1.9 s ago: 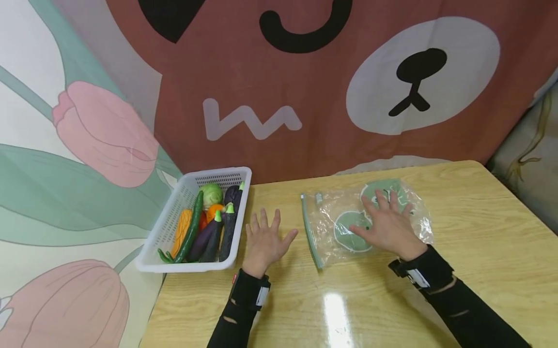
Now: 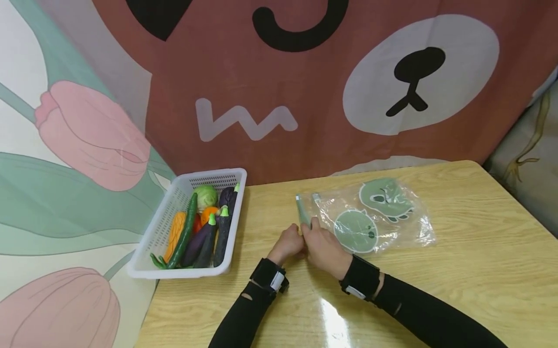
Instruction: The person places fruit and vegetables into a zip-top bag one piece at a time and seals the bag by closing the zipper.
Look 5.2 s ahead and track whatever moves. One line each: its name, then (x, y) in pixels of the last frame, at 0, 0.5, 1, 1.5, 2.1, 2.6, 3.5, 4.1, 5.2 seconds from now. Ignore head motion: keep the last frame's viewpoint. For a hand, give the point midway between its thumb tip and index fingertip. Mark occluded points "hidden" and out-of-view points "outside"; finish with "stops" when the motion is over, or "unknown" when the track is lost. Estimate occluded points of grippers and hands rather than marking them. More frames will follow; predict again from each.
clear zip-top bag with green print: (366, 220) (366, 221) (352, 228) (340, 215) (332, 211) (321, 204) (323, 209) (316, 211) (319, 213)
left hand: (307, 234) (307, 223) (309, 211) (293, 187) (285, 199) (286, 184) (289, 186) (230, 196) (222, 227)
right hand: (308, 240) (316, 233) (321, 195) (325, 182) (351, 193) (336, 191) (331, 188) (325, 194) (325, 196)

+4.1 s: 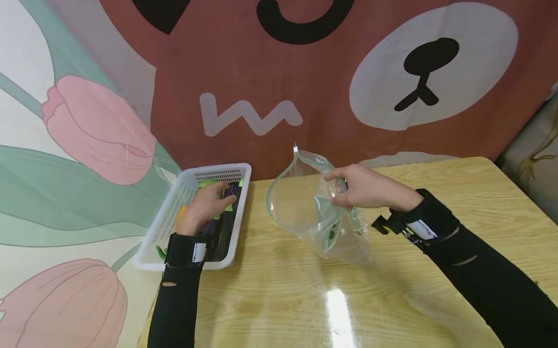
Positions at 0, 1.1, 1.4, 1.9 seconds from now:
dark eggplant with bright green stem: (212, 243) (212, 243) (213, 241) (220, 206)
left hand: (234, 192) (226, 222) (225, 227) (222, 188)

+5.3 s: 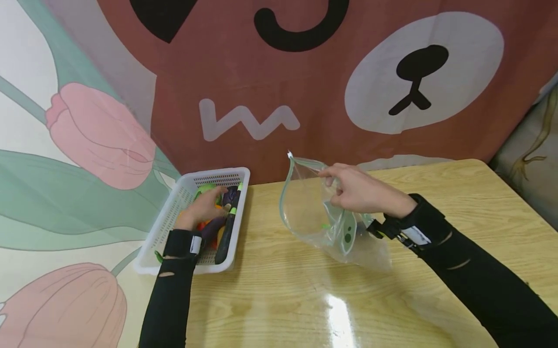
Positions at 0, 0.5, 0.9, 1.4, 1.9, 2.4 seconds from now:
purple eggplant with olive stem: (211, 230) (209, 231) (213, 229) (209, 226) (214, 207) (224, 190)
left hand: (230, 201) (222, 219) (222, 228) (222, 217) (225, 191) (230, 168)

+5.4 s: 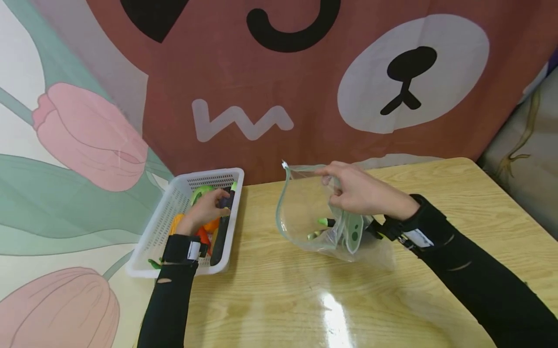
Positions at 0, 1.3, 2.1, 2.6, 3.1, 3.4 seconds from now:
dark eggplant with bright green stem: (220, 240) (220, 239) (228, 177) (268, 164) (301, 187) (310, 193)
left hand: (232, 204) (228, 226) (225, 168) (265, 159) (303, 185) (313, 190)

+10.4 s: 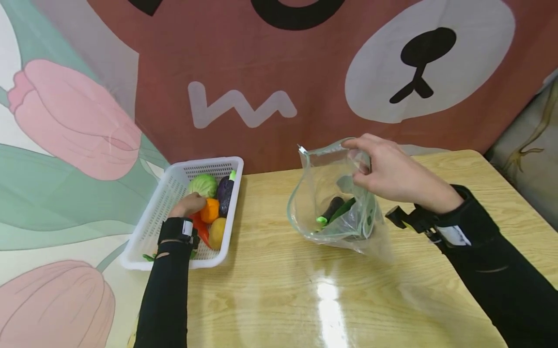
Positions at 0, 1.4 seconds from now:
round orange fruit: (208, 210) (216, 182)
left hand: (204, 199) (221, 172)

